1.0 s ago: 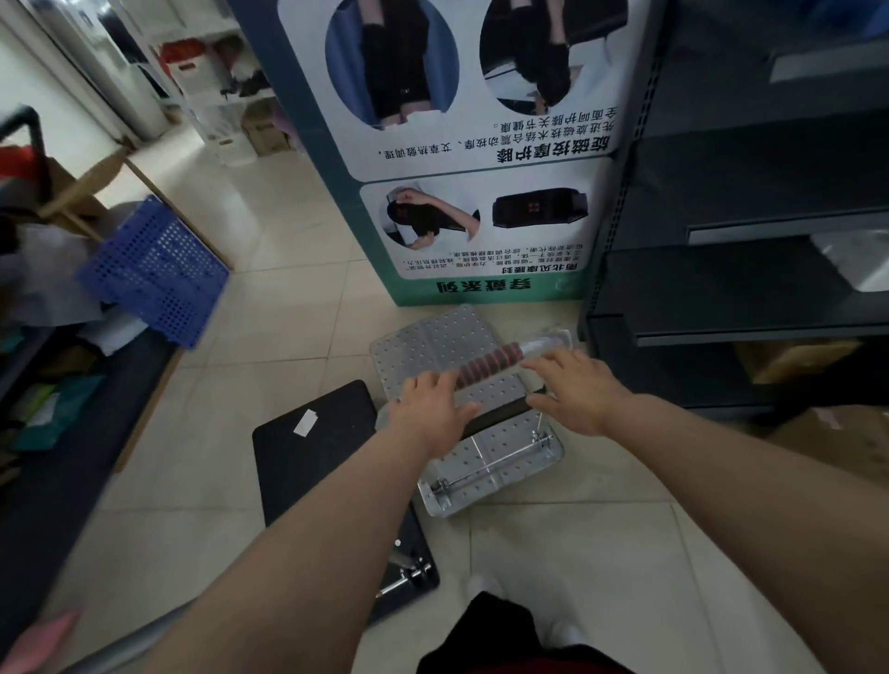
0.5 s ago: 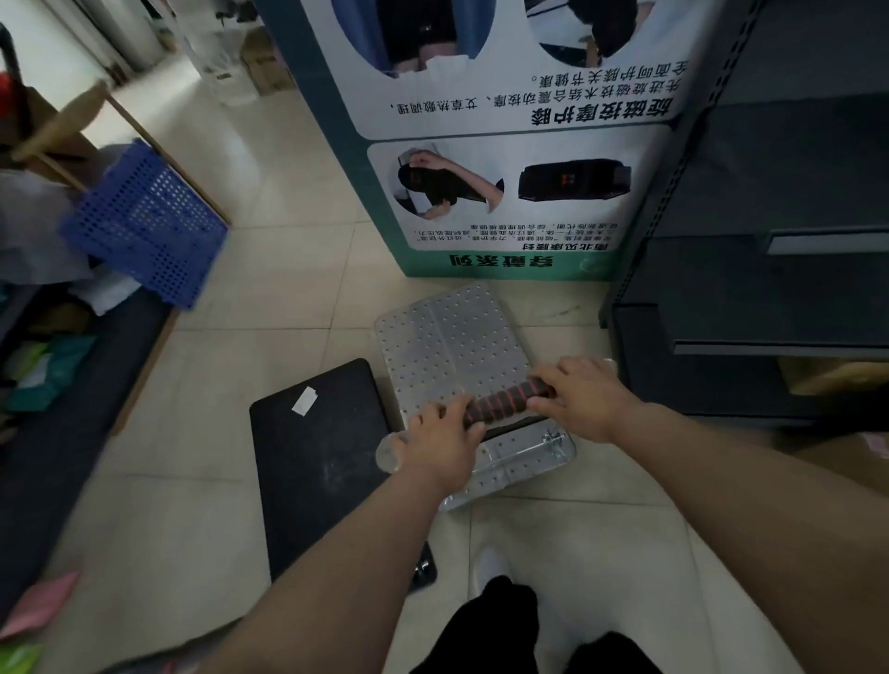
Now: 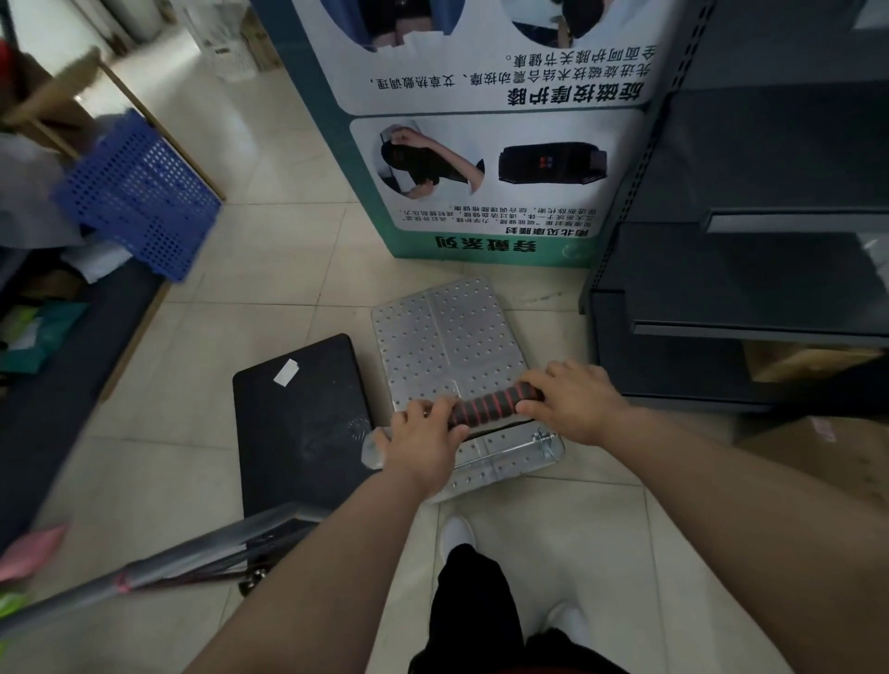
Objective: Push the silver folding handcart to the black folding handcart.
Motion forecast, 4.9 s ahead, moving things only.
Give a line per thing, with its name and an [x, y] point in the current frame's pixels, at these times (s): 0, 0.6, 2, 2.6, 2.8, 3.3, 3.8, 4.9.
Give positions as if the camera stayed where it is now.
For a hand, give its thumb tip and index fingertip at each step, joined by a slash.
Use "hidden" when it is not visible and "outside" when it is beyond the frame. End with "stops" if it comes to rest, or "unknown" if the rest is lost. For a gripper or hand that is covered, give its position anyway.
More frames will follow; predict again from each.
silver folding handcart: [463, 382] [504, 397] [513, 373] [518, 349] [517, 347] [516, 346] [525, 349] [523, 338]
black folding handcart: [306, 452] [306, 452] [306, 452] [306, 452] [306, 452] [306, 452] [306, 452] [73, 599]
left hand: [462, 420]/[457, 399] [512, 452]/[512, 426] [501, 304]/[504, 293] [514, 264]/[517, 255] [509, 259]/[512, 251] [495, 270]/[502, 249] [424, 355]/[429, 338] [32, 641]/[41, 582]
right hand: [517, 400]/[520, 384] [577, 447]/[583, 429] [560, 311]/[563, 292] [570, 267]/[575, 256] [564, 263]/[569, 254] [554, 280]/[563, 252] [491, 375]/[502, 351] [119, 595]/[149, 552]

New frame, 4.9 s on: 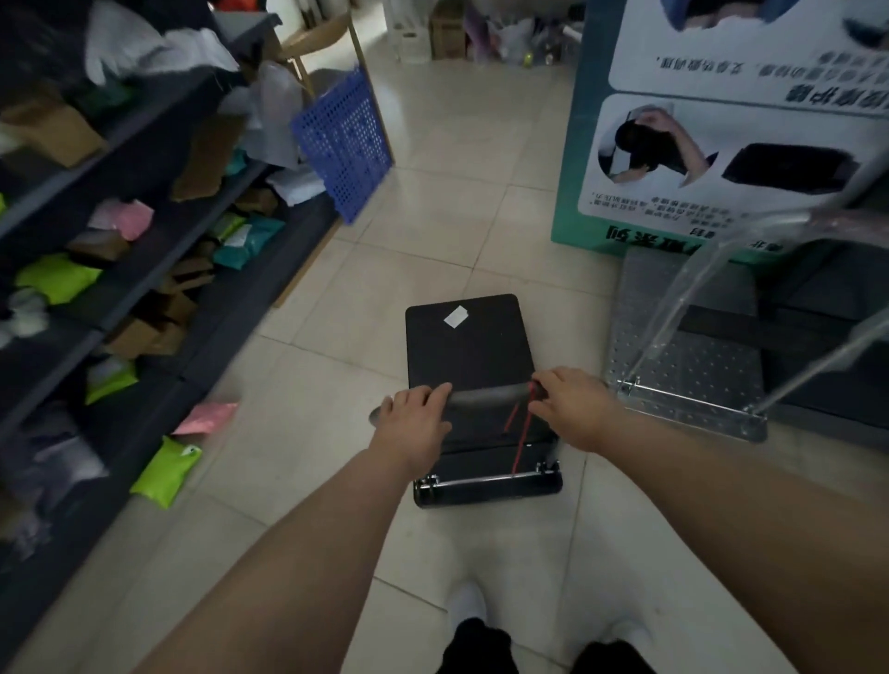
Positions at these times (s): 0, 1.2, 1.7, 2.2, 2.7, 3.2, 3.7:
black folding handcart: [478, 396] [509, 309] [512, 272] [557, 253] [584, 224] [566, 203] [562, 201]
left hand: [447, 418]/[446, 379] [486, 319]/[480, 311] [485, 276]/[484, 267] [521, 253]/[518, 246] [537, 221]/[534, 216] [531, 202]/[528, 198] [542, 204]/[539, 197]
right hand: [530, 398]/[535, 378] [554, 324]/[564, 318] [543, 296]/[556, 286] [584, 264]/[593, 259] [605, 230]/[609, 222] [594, 215]/[598, 207] [607, 212]/[610, 201]

